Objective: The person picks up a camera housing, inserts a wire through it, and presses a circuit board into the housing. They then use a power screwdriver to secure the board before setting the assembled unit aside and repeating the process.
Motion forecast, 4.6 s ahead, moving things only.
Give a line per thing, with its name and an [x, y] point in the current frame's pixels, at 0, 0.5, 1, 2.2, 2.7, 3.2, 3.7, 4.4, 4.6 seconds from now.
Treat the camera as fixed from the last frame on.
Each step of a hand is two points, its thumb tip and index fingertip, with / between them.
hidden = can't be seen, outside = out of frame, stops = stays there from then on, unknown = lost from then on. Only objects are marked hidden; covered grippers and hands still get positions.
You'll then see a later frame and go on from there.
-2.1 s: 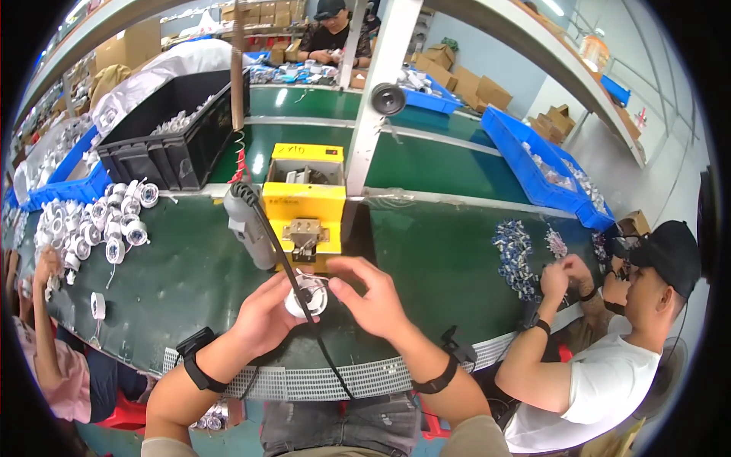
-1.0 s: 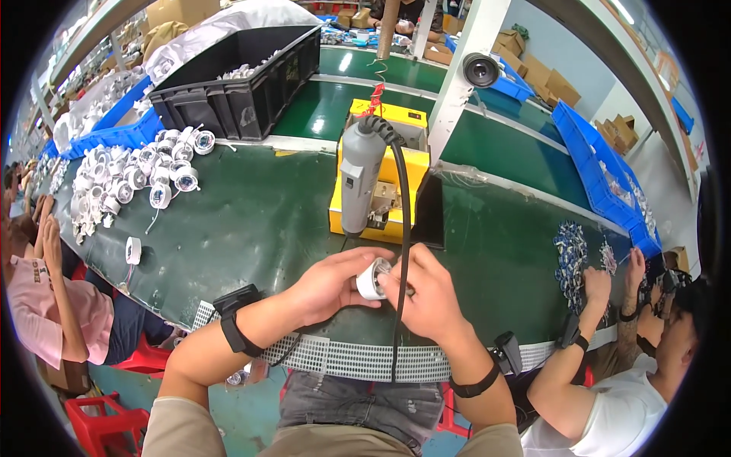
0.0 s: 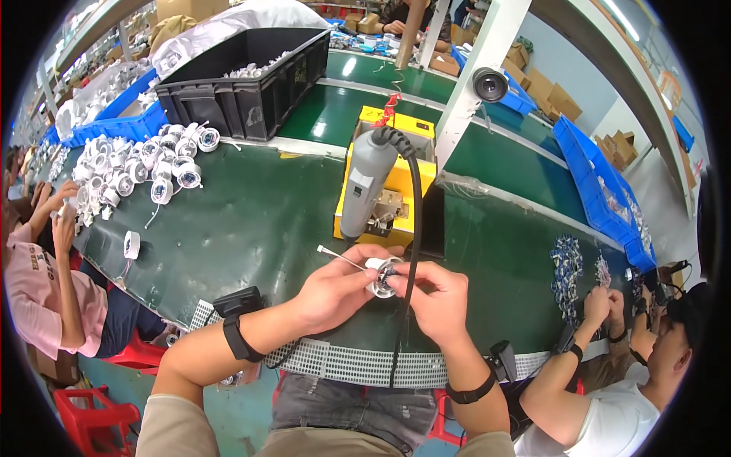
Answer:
grey power screwdriver: [367, 183] [367, 183] [367, 183] [470, 155] [471, 156] [464, 197] [456, 203] [468, 206] [470, 207]
white round camera housing with wire: [384, 276] [383, 280] [370, 279] [366, 261] [369, 261] [366, 260] [367, 261] stops
left hand: [373, 270]/[389, 252] [387, 273]/[392, 247] [372, 272]/[378, 260] [368, 254]/[377, 246] stops
right hand: [392, 281]/[396, 267] [390, 278]/[396, 262] [440, 229]/[449, 201] [424, 156]/[442, 138] [425, 157]/[440, 141] [415, 202]/[432, 174] [413, 207]/[422, 181] [440, 203]/[437, 184] [443, 204]/[438, 184]

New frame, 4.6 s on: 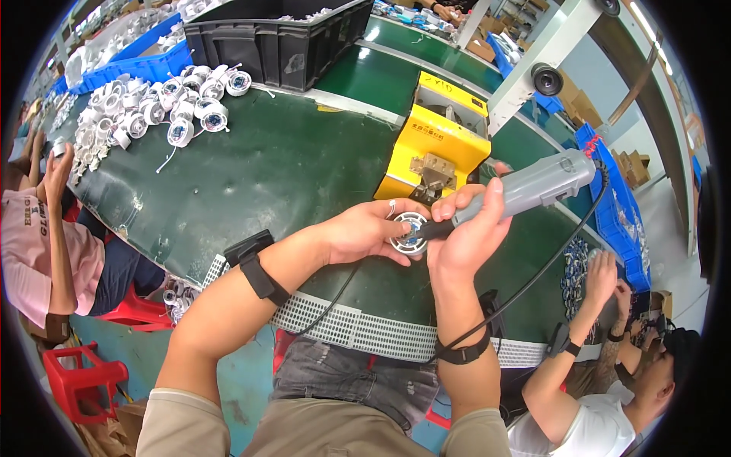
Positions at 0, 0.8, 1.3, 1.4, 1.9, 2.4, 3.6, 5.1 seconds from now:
grey power screwdriver: [523, 190] [527, 191] [523, 189] [524, 189] [523, 188] hidden [498, 186] [452, 155]
white round camera housing with wire: [409, 233] [408, 233] [406, 232] [407, 233] [406, 232] [405, 232] [406, 235] [244, 109]
white round camera housing with wire: hidden [526, 224] [526, 224] [526, 224] [526, 224] [526, 224] [526, 224] [416, 246]
left hand: [413, 221]/[428, 218] [412, 223]/[425, 218] [413, 222]/[425, 218] [413, 222]/[425, 219] [412, 226]/[422, 220] [409, 233]/[420, 218] [409, 234]/[419, 226] [424, 239]/[435, 226]

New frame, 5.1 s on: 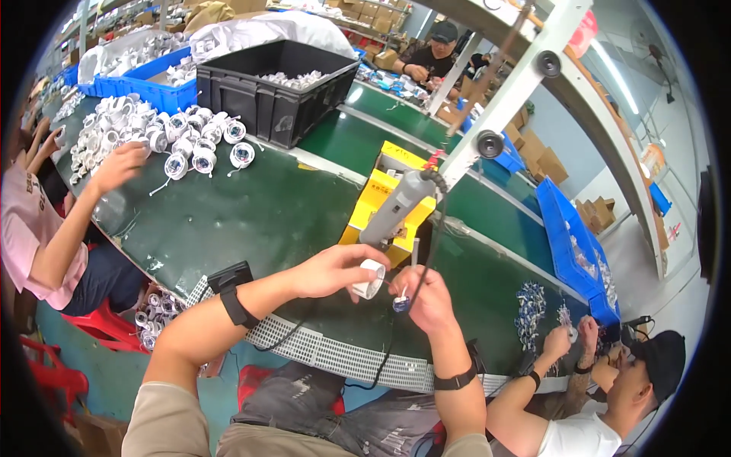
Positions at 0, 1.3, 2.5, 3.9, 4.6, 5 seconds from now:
grey power screwdriver: [396, 208] [396, 208] [399, 211] [454, 241] [447, 243] [410, 207]
white round camera housing with wire: [369, 279] [372, 268] [369, 289] [366, 284] [356, 277] [250, 158]
white round camera housing with wire: hidden hidden hidden [478, 271] [478, 271] [497, 281]
left hand: [377, 275]/[387, 266] [373, 249]/[389, 247] [376, 293]/[381, 279] [365, 281]/[374, 273] [350, 271]/[359, 262] [309, 216]/[297, 218]
right hand: [403, 277]/[402, 291] [401, 283]/[408, 277] [372, 238]/[403, 203] [432, 238]/[431, 217] [433, 264]/[423, 225] [490, 275]/[511, 282]

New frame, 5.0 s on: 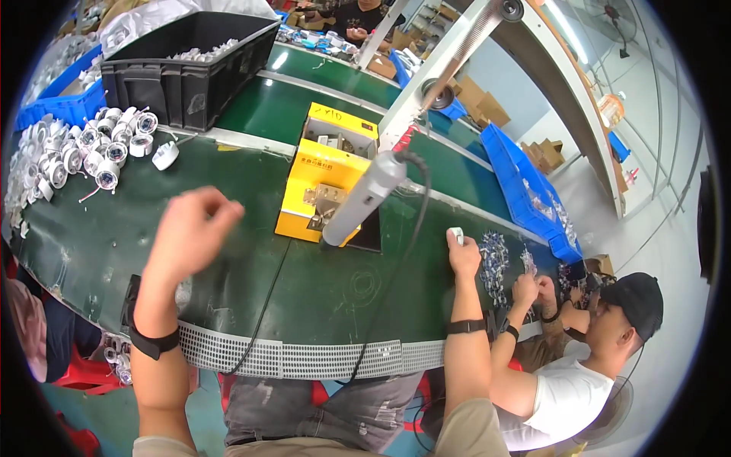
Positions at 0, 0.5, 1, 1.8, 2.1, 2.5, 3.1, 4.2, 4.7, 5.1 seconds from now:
grey power screwdriver: [365, 198] [365, 198] [365, 198] [365, 198] [365, 198] [365, 198] [365, 198] [411, 159] [405, 198] [389, 216]
white round camera housing with wire: [455, 238] [315, 276] [315, 272] [320, 281] [323, 272] [333, 276] [326, 275] [312, 274] stops
left hand: [236, 212]/[224, 215] [322, 279]/[335, 258] [314, 253]/[329, 250] [316, 250]/[336, 256] [314, 249]/[332, 246] [330, 266]/[345, 247] [333, 275]/[337, 253] [317, 269]/[320, 259] stops
right hand: [447, 233]/[469, 236] [323, 307]/[332, 244] [343, 280]/[345, 286] [335, 279]/[344, 271] [364, 276]/[367, 263] [346, 282]/[347, 270] [342, 257]/[356, 231] [381, 150]/[395, 134] [383, 195]/[387, 168] [369, 217]/[373, 187]

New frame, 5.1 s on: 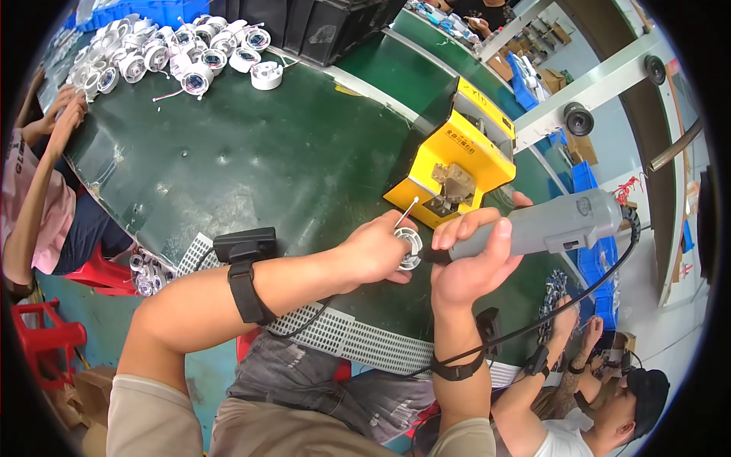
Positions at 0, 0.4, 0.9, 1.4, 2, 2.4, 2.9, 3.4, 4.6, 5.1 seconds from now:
grey power screwdriver: [535, 228] [527, 230] [513, 180] [513, 180] [513, 180] [513, 180] [513, 180] [513, 180] [574, 197] [561, 171]
white round camera housing with wire: [405, 248] [405, 247] [319, 160] [226, 74] stops
white round camera housing with wire: hidden hidden [494, 245] [427, 295] [420, 295] [416, 276] [422, 276] [436, 286] [407, 260] [404, 258]
left hand: [410, 244]/[412, 236] [408, 243]/[414, 235] [303, 89]/[264, 42] [429, 318]/[439, 283] [413, 318]/[456, 290] [429, 250]/[435, 268] [433, 264]/[447, 266] [439, 273]/[458, 263] [411, 257]/[414, 245] [409, 256]/[414, 247]
right hand: [508, 220]/[514, 189] [491, 223]/[498, 193] [497, 245]/[510, 238] [441, 304]/[458, 270] [444, 299]/[432, 291] [432, 295]/[436, 295] [439, 293]/[452, 281] [446, 297]/[450, 285] [525, 181]/[550, 157] [536, 157]/[539, 140]

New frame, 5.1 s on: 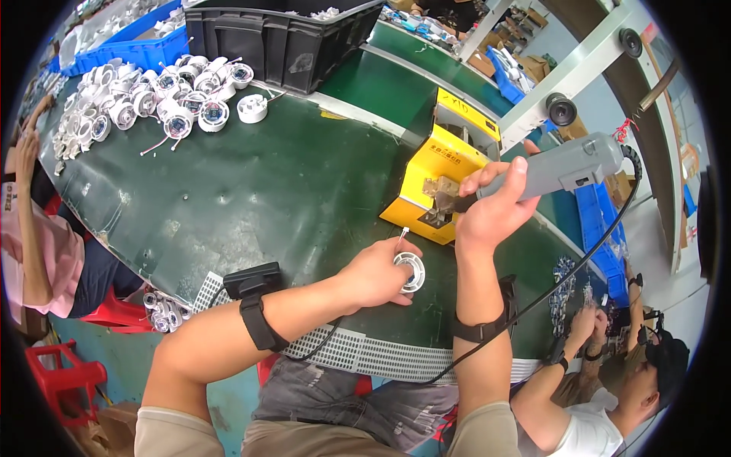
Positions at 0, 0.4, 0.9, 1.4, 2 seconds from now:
grey power screwdriver: [546, 173] [544, 168] [549, 211] [521, 238] [538, 248]
white round camera housing with wire: [408, 272] [408, 271] [409, 267] [405, 267] [369, 240]
left hand: [413, 269]/[417, 259] [412, 267]/[416, 257] [413, 263]/[416, 255] [413, 262]/[416, 258] [372, 246]/[379, 228]
right hand: [523, 159]/[525, 140] [514, 157]/[515, 141] [519, 198]/[517, 171] [489, 232]/[488, 200] [463, 239]/[471, 206]

